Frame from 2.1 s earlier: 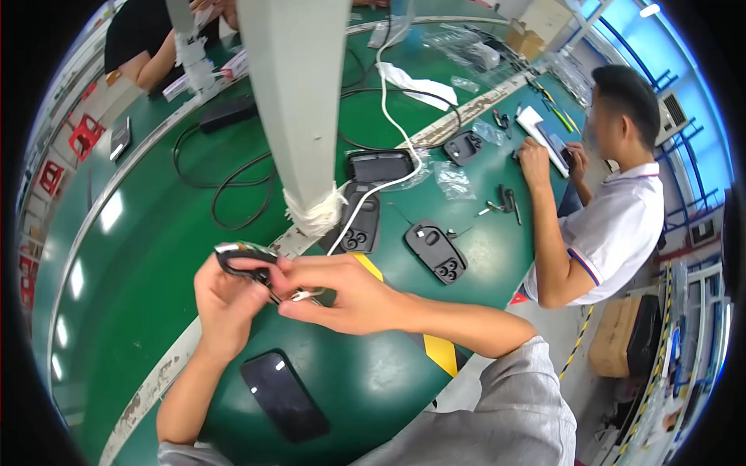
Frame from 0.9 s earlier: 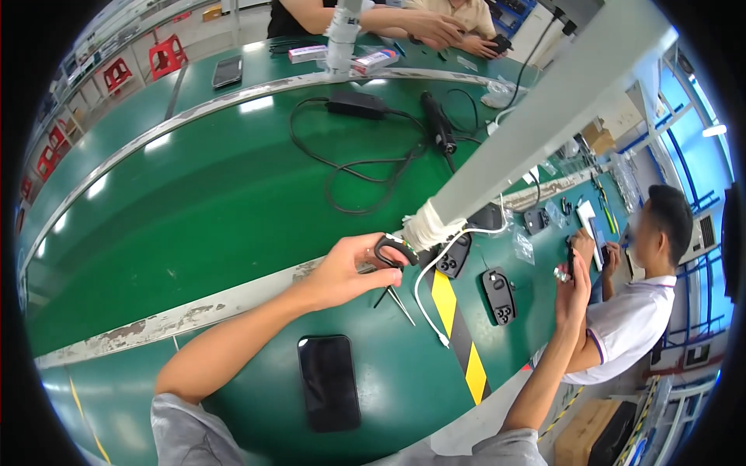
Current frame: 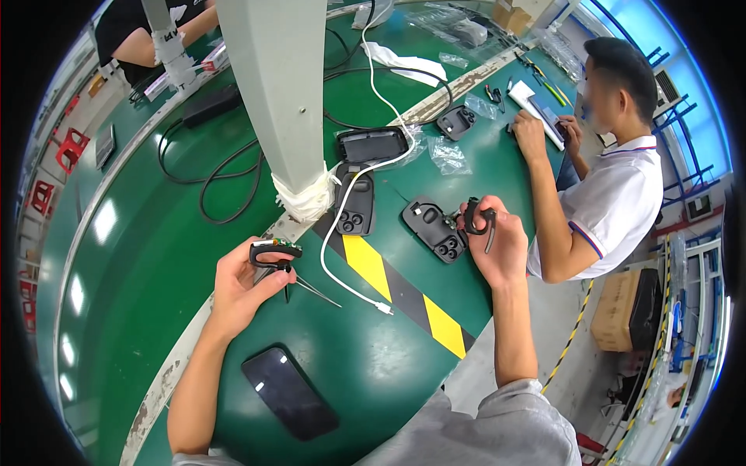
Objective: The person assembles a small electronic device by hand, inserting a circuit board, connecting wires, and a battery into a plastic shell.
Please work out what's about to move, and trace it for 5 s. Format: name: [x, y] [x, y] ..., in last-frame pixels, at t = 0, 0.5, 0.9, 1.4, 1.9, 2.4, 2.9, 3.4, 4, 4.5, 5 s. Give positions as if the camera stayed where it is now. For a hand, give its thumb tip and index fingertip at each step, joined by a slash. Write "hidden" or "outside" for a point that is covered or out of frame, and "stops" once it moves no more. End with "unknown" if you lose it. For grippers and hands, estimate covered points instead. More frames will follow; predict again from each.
black ear-hook headset with fitted circuit board: [274, 254] [274, 251] [375, 268] [516, 161] [517, 167] [493, 158] [518, 176] hidden hidden hidden hidden
black ear-hook headset shell: [477, 217] [486, 219] [521, 241] [512, 302] [509, 304] [484, 320] [380, 296] [313, 228] [319, 235] [315, 252] [304, 279]
small green circuit board: [451, 220] [457, 221] [482, 245] hidden hidden hidden hidden [296, 249] hidden hidden hidden
left hand: [286, 277]/[288, 256] [282, 277]/[282, 257] [338, 294]/[341, 267] [490, 169]/[487, 169] [493, 183]/[482, 182] [483, 170]/[469, 158] [322, 202]/[326, 210] [248, 229]/[257, 247] [254, 242]/[258, 258] [251, 243]/[252, 264] [260, 250]/[256, 267]
right hand: [497, 212]/[480, 209] [509, 213]/[494, 214] [535, 241]/[516, 237] [527, 304]/[508, 305] [523, 306]/[507, 307] [497, 330]/[478, 319] [410, 281]/[374, 283] [352, 221]/[323, 228] [345, 229]/[323, 241] [327, 254]/[304, 254] [313, 277]/[293, 280]

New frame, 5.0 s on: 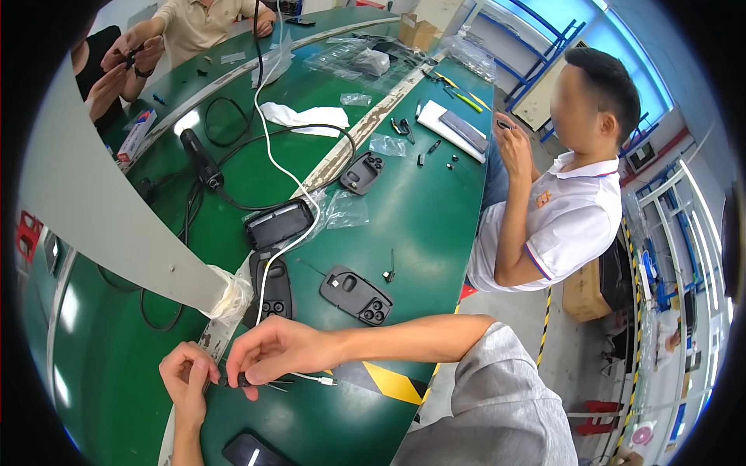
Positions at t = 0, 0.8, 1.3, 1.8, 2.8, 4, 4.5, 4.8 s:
black ear-hook headset shell: [244, 380] [241, 381] [240, 366] [235, 346] [244, 351] [231, 345] [226, 348] [216, 356]
small green circuit board: hidden hidden hidden hidden hidden hidden [278, 345] [268, 360]
left hand: [202, 355]/[205, 368] [214, 366]/[213, 363] [246, 379]/[222, 347] [237, 361]/[227, 357] [241, 366]/[240, 336] [205, 367]/[222, 339] [196, 354]/[218, 333] [234, 372]/[215, 357]
right hand: [250, 379]/[235, 383] [251, 385]/[239, 387] [269, 380]/[235, 364] [261, 355]/[227, 333] [274, 360]/[241, 335] [262, 344]/[239, 328] [262, 356]/[247, 349] [263, 370]/[245, 356]

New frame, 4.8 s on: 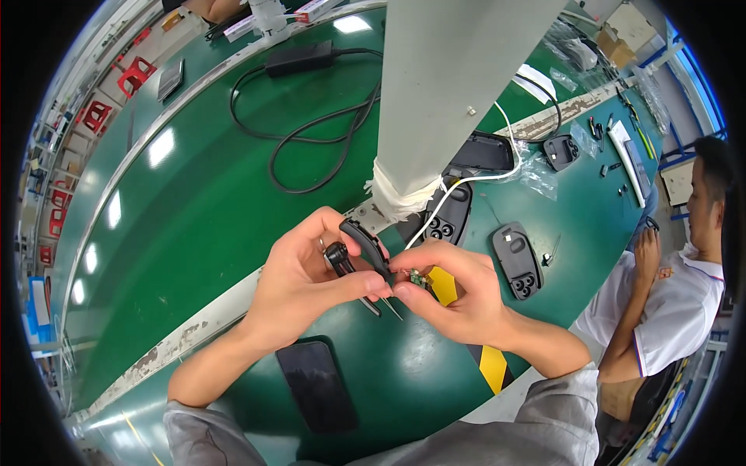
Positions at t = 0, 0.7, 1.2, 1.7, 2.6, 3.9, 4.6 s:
black ear-hook headset shell: [359, 248] [339, 235] [341, 249] [339, 273] [341, 296] [368, 289] [378, 289]
small green circuit board: [417, 280] [410, 262] [414, 262] [411, 285] [415, 291] [414, 277] [404, 276]
left hand: [375, 276]/[359, 249] [359, 264]/[347, 217] [369, 277]/[359, 234] [381, 301]/[368, 264] [376, 314]/[362, 287] [386, 307]/[387, 273] [384, 310]/[396, 265]
right hand: [402, 288]/[395, 263] [415, 273]/[409, 251] [420, 271]/[412, 245] [418, 293]/[414, 262] [417, 295]/[413, 282] [416, 288]/[412, 268] [407, 289]/[408, 265]

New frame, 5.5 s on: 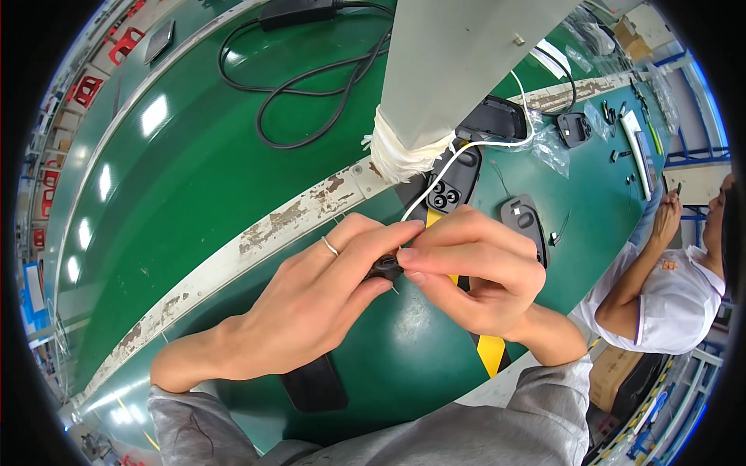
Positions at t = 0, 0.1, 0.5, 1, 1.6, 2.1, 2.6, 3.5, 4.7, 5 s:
black ear-hook headset shell: [386, 268] [388, 268] [391, 277] [395, 309] [395, 322] [396, 328] [398, 330] [394, 330] stops
left hand: [379, 285]/[411, 223] [379, 288]/[414, 224] [380, 288]/[414, 227] [388, 320]/[425, 241] [383, 311]/[414, 253] [384, 315]/[419, 254] [383, 315]/[429, 258] [376, 309]/[425, 256] [382, 314]/[422, 259] [377, 312]/[434, 260]
right hand: [411, 269]/[412, 256] [412, 268]/[413, 259] [407, 278]/[426, 260] [406, 311]/[435, 287] [405, 324]/[439, 293] [404, 324]/[433, 303] [404, 328]/[434, 307] [411, 305]/[413, 311] [403, 312]/[424, 311] [405, 309]/[426, 312]

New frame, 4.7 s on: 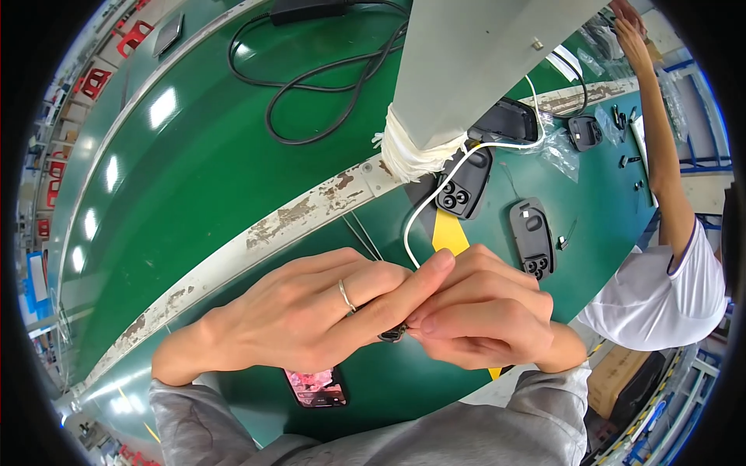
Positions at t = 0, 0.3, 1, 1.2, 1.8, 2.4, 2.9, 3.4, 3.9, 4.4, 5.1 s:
black ear-hook headset shell: [393, 332] [395, 330] [398, 333] [399, 336] [398, 336] [396, 337] [393, 321] [416, 319] [399, 325] [402, 333] [409, 329]
left hand: [387, 313]/[430, 260] [382, 311]/[442, 261] [382, 314]/[438, 264] [386, 317]/[437, 266] [388, 317]/[434, 267] [393, 321]/[442, 271] [396, 313]/[440, 260] [395, 334]/[399, 315] [395, 335]/[376, 299] [393, 342]/[392, 309] [396, 346]/[382, 315]
right hand: [409, 312]/[430, 312] [411, 310]/[432, 314] [407, 316]/[453, 332] [407, 321]/[453, 338] [412, 327]/[463, 338] [407, 332]/[474, 341] [408, 315]/[452, 323] [450, 311]/[460, 261] [444, 306]/[441, 292] [428, 313]/[429, 310] [436, 315]/[437, 319]

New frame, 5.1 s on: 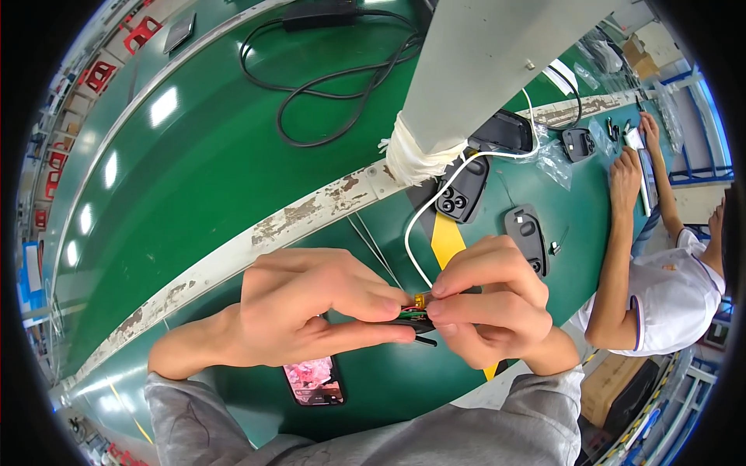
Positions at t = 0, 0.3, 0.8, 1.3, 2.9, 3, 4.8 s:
black ear-hook headset shell: [411, 319] [400, 319] [413, 325] [392, 336] [406, 320] [408, 317] [374, 267]
left hand: [398, 336]/[388, 303] [402, 332]/[386, 291] [402, 339]/[382, 314] [398, 358]/[377, 322] [388, 331]/[391, 314] [389, 330]/[395, 312] [382, 287]/[376, 250]
right hand: [436, 308]/[438, 309] [436, 308]/[436, 311] [428, 312]/[435, 303] [412, 326]/[409, 320] [411, 330]/[407, 324] [410, 327]/[409, 322] [391, 294]/[393, 274]

